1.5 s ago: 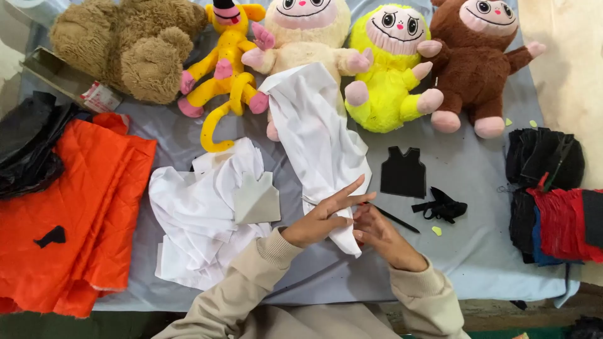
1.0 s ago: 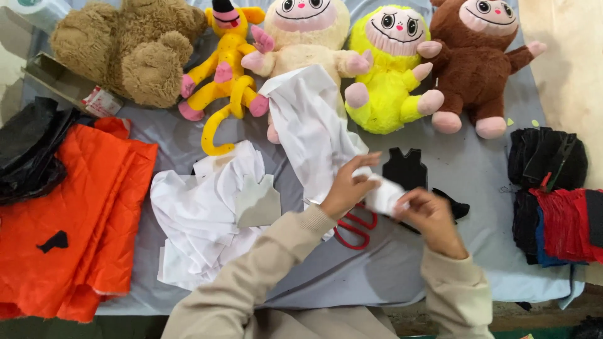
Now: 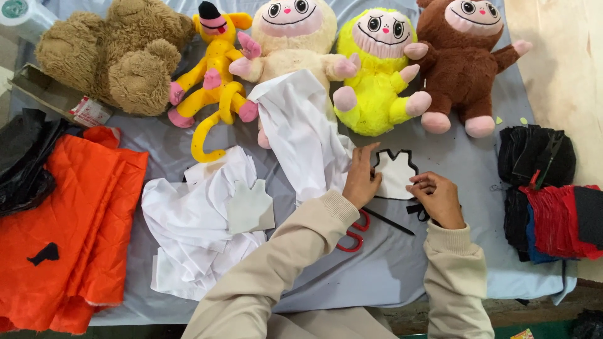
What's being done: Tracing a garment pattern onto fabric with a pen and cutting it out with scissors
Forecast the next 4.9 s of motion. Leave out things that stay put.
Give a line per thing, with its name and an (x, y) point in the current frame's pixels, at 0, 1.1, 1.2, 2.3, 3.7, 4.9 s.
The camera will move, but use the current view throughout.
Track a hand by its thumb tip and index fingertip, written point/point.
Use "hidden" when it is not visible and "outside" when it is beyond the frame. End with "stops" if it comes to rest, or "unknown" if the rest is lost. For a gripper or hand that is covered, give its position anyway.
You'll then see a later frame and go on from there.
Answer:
black pen: (389, 222) (389, 222) (389, 222) (389, 222) (389, 222) (379, 215)
left hand: (378, 174)/(378, 142) (371, 174)/(376, 152) (372, 173)/(377, 153) (380, 172)/(386, 167) (382, 181)/(387, 170) (283, 159)/(271, 154)
right hand: (410, 189)/(411, 180) (406, 182)/(413, 168) (406, 180)/(414, 170) (405, 175)/(413, 175) (412, 176)/(410, 159) (385, 224)/(384, 213)

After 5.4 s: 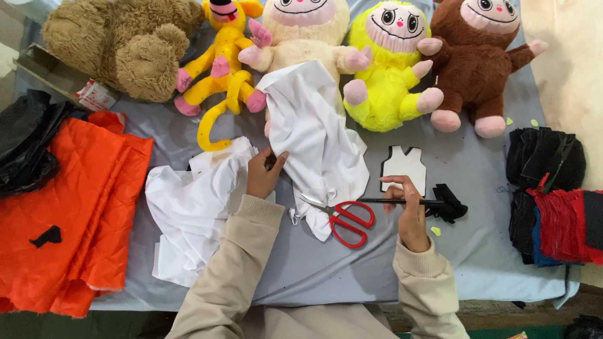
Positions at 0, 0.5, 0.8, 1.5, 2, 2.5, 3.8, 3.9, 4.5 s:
red-handled scissors: (339, 216) (336, 223) (353, 222) (378, 216) (378, 216) (378, 216) (364, 216) (367, 217) (406, 235)
black pen: (396, 201) (349, 219) (364, 218) (327, 202) (332, 212) (319, 219) (385, 215) (388, 217) (420, 209)
small white fabric scrap: (295, 217) (295, 217) (295, 217) (295, 217) (308, 217) (303, 214) (443, 194) stops
left hand: (283, 152)/(283, 157) (279, 153)/(279, 157) (272, 150)/(272, 157) (288, 163)/(283, 168) (280, 152)/(276, 136) (280, 154)/(275, 135) (303, 163)/(301, 147) (310, 169)/(309, 154) (291, 161)/(280, 146)
right hand: (411, 184)/(383, 180) (334, 226)/(340, 225) (351, 229)/(355, 225) (317, 204)/(316, 203) (318, 209)/(316, 215) (309, 217)/(312, 221) (362, 217)/(374, 213) (366, 220)/(377, 215) (425, 213)/(418, 199)

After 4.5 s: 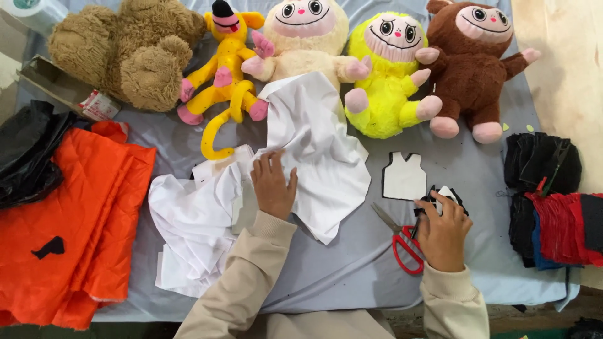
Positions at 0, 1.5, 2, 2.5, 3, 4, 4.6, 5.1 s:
left hand: (293, 169)/(282, 154) (322, 205)/(327, 198) (319, 204)/(317, 208) (328, 225)/(331, 177) (327, 211)/(326, 208) (314, 177)/(304, 151) (328, 239)/(312, 172) (316, 250)/(302, 177)
right hand: (427, 218)/(419, 204) (342, 205)/(351, 196) (361, 199)/(371, 191) (368, 155)/(373, 152) (352, 168)/(370, 156) (353, 177)/(360, 171) (342, 186)/(343, 174) (339, 191)/(351, 164)

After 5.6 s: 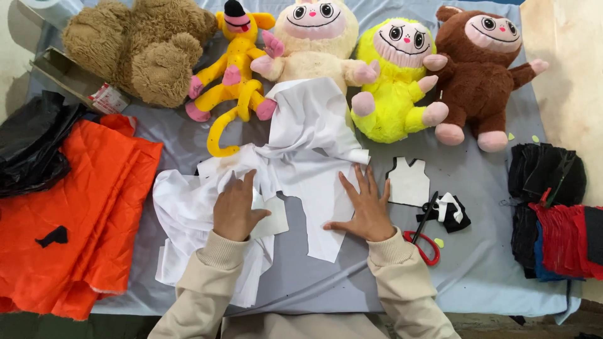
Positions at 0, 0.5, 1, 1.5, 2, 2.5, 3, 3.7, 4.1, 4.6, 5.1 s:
pale gray vest pattern template: (269, 215) (288, 211) (329, 201) (334, 197) (329, 197) stops
black pen: (425, 218) (425, 218) (426, 211) (433, 210) (399, 203) (361, 206) (355, 208) (358, 210) stops
left hand: (267, 214)/(253, 173) (285, 206)/(290, 168) (328, 189)/(330, 158) (322, 184)/(327, 168) (308, 186)/(307, 161) (308, 189)/(307, 162) (300, 187)/(301, 162) (307, 194)/(302, 161) (311, 200)/(302, 161) stops
right hand: (323, 230)/(340, 174) (341, 202)/(353, 179) (409, 209)/(426, 207) (428, 220)/(434, 207) (377, 201)/(393, 195) (330, 215)/(344, 197) (328, 219)/(339, 196) (330, 222)/(341, 198) stops

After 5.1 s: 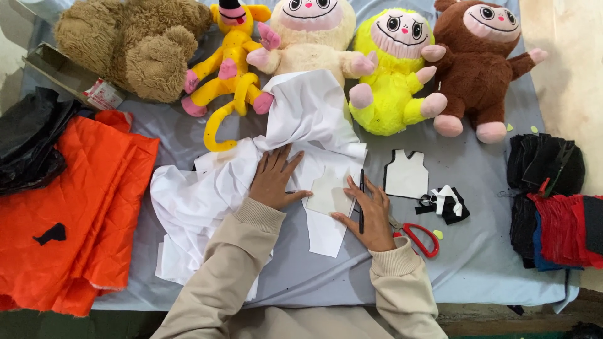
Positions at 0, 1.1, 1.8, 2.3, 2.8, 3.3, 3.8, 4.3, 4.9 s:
pale gray vest pattern template: (330, 190) (329, 192) (337, 194) stops
black pen: (362, 201) (363, 200) (364, 200) (364, 200) (363, 199) (372, 200) (389, 189) (393, 190) (394, 190)
left hand: (311, 194)/(302, 153) (309, 194)/(326, 172) (332, 208)/(332, 190) (331, 208)/(332, 190) (332, 209)/(335, 188) (333, 207)/(337, 189) (335, 206)/(345, 186) (336, 208)/(346, 185) (337, 211)/(346, 184)
right hand: (333, 215)/(345, 191) (341, 205)/(347, 192) (342, 206)/(348, 192) (342, 205)/(348, 192) (342, 205)/(347, 192) (349, 205)/(355, 192) (407, 184)/(389, 169) (381, 166)/(378, 178) (380, 167)/(378, 177)

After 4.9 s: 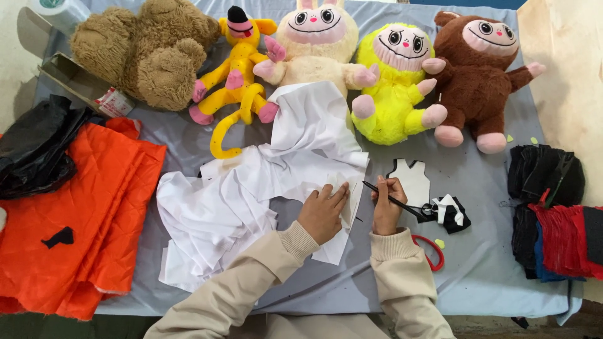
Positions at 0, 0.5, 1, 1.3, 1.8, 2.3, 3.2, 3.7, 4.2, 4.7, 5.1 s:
right hand: (380, 177)/(378, 187) (380, 178)/(378, 188) (399, 176)/(382, 186) (395, 177)/(379, 188) (365, 182)/(375, 188) stops

